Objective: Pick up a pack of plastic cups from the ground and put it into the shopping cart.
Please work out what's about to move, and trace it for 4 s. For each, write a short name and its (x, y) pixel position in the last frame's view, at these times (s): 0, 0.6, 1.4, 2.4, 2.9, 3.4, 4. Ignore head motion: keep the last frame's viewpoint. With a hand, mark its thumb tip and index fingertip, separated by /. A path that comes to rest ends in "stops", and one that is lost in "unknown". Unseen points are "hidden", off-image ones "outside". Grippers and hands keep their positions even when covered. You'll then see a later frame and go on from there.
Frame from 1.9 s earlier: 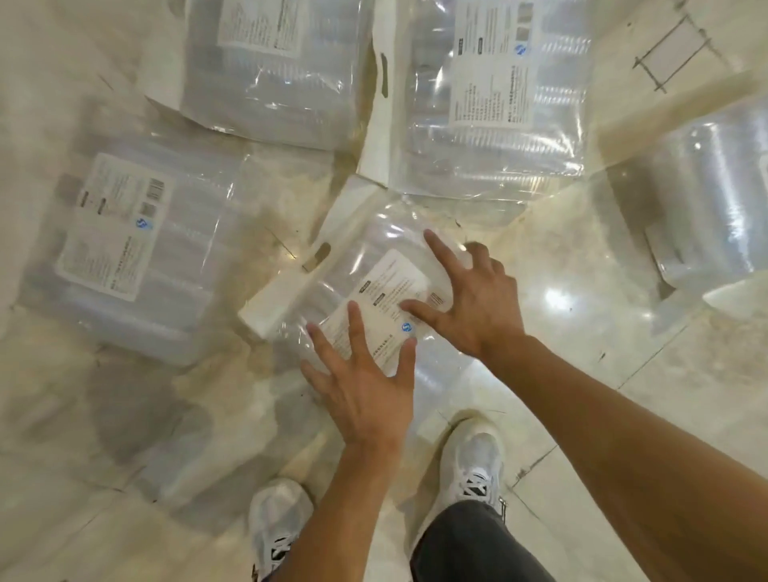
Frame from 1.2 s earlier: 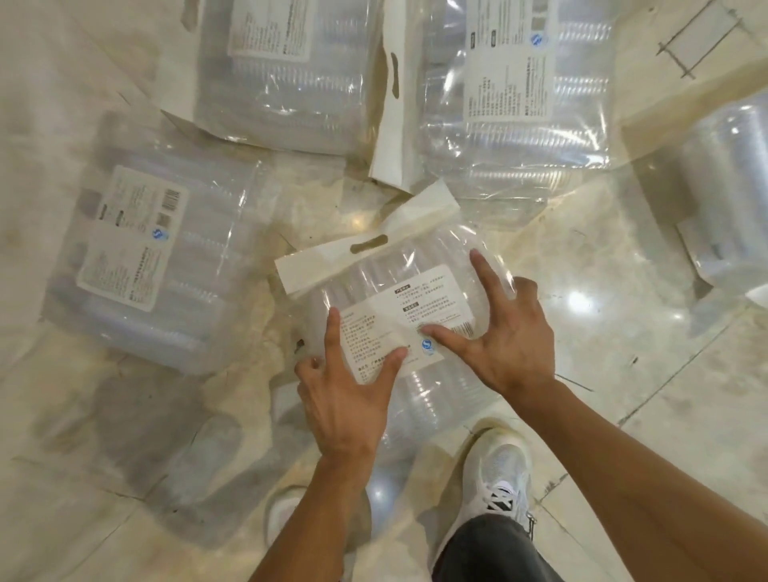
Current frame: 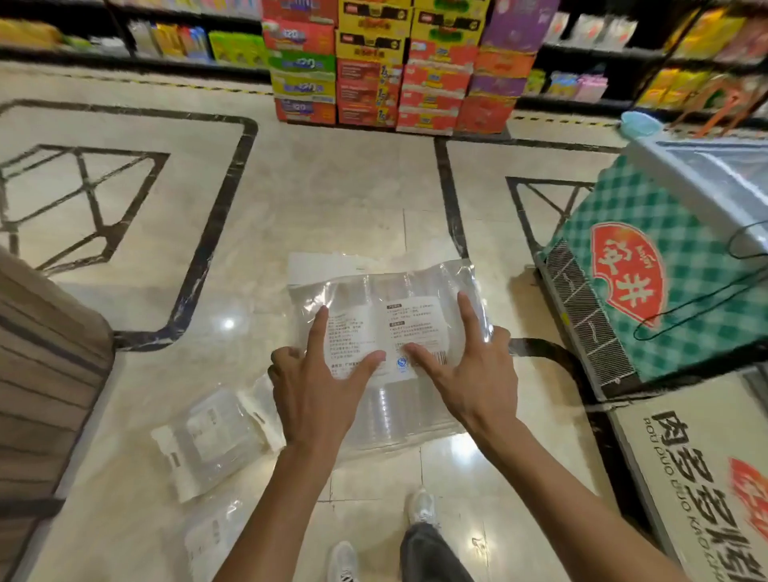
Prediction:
clear pack of plastic cups: (390, 358) (657, 496) outside hidden outside outside outside
left hand: (383, 352)/(319, 304) outside/(746, 465) unknown
right hand: (407, 346)/(465, 291) outside unknown

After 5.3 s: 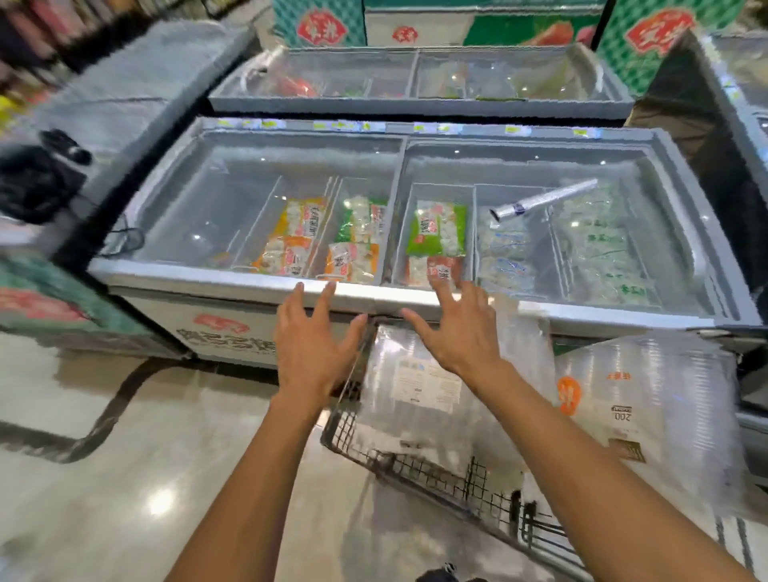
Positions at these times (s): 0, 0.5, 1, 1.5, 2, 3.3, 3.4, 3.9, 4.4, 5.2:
left hand: (360, 311)/(327, 279) outside outside outside outside outside outside outside outside outside
right hand: (405, 306)/(432, 274) outside/(24, 405) outside outside outside outside outside outside outside outside

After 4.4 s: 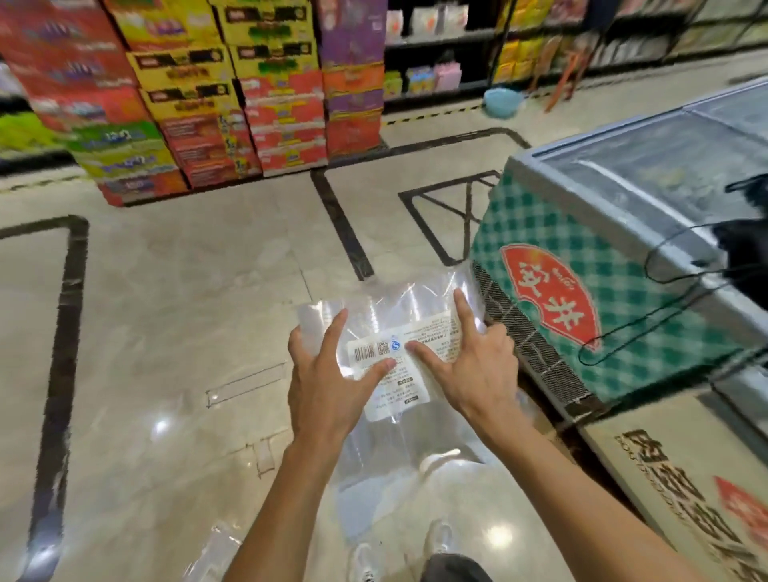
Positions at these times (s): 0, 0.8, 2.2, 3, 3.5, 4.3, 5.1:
clear pack of plastic cups: (402, 378) outside hidden hidden hidden hidden hidden
left hand: (394, 360)/(344, 308) outside unknown
right hand: (411, 338)/(463, 286) outside unknown

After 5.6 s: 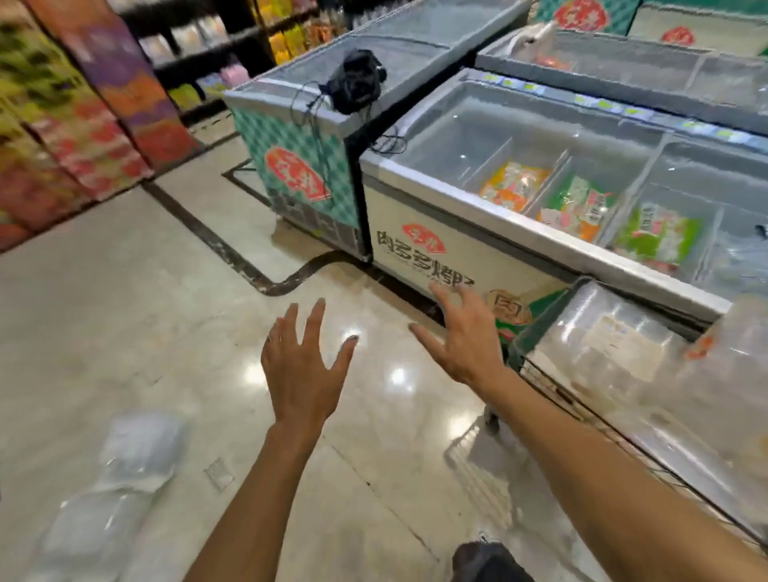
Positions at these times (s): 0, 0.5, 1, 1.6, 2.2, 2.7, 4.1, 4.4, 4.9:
clear pack of plastic cups: (142, 450) (142, 450) (142, 450) (142, 450) (142, 450) (150, 432) outside (28, 212) (263, 278)
left hand: (352, 337)/(318, 303) (84, 429)/(37, 425) outside outside (135, 435)/(125, 459) (137, 433)/(121, 462) outside (22, 199)/(6, 181) (250, 255)/(261, 208)
right hand: (411, 321)/(432, 289) (146, 364)/(159, 322) outside/(8, 355) outside (109, 448)/(91, 447) (132, 423)/(123, 406) outside (43, 192)/(90, 159) (288, 266)/(369, 261)

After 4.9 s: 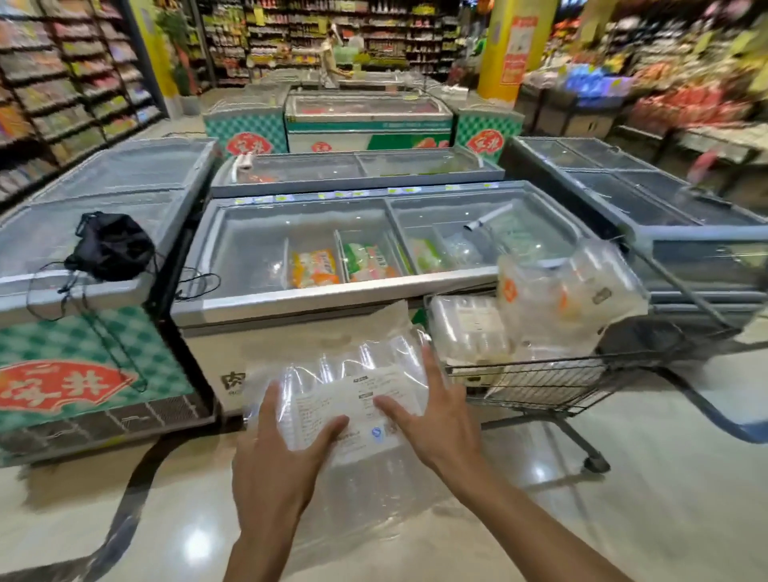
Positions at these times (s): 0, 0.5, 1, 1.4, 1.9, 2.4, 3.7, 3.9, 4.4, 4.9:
clear pack of plastic cups: (354, 432) (521, 347) (589, 282) (606, 270) (584, 303) (580, 296) (596, 306) stops
left hand: (345, 414)/(273, 379) (522, 326)/(448, 300) (584, 260)/(535, 257) (592, 249)/(551, 255) (574, 286)/(545, 292) (580, 298)/(548, 280) (514, 367)/(451, 380) (532, 505)/(463, 575) unknown
right hand: (378, 396)/(432, 341) (544, 331)/(604, 310) (607, 269)/(645, 279) (613, 271)/(635, 264) (600, 314)/(617, 311) (594, 303)/(600, 272) (514, 329)/(471, 306) (503, 423)/(446, 384) outside unknown

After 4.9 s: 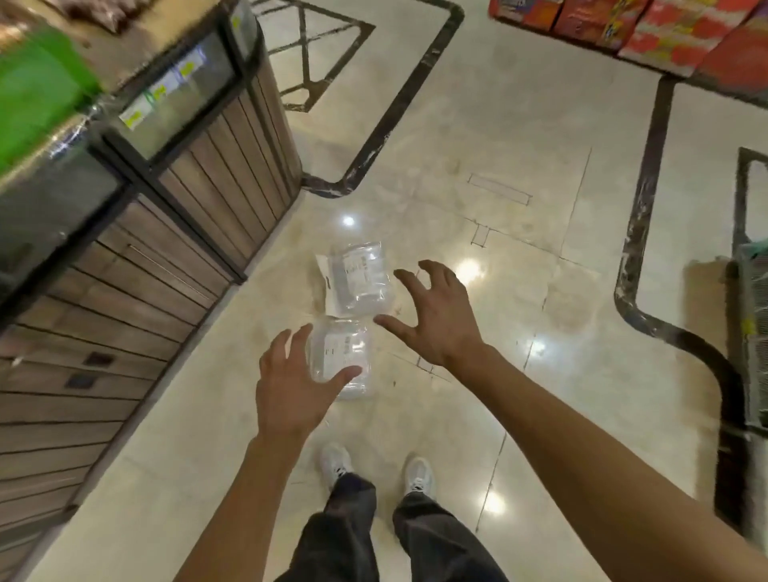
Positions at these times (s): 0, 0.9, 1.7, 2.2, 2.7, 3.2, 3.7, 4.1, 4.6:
clear pack of plastic cups: (342, 358) (342, 358) (340, 356) (366, 268) (515, 232) outside outside outside outside
left hand: (358, 363)/(304, 322) (345, 359)/(318, 372) (343, 356)/(315, 351) (366, 269)/(333, 246) (513, 210)/(485, 154) outside unknown
right hand: (378, 314)/(402, 278) (335, 348)/(332, 324) (344, 345)/(358, 319) (375, 257)/(407, 231) (536, 213)/(637, 194) outside unknown

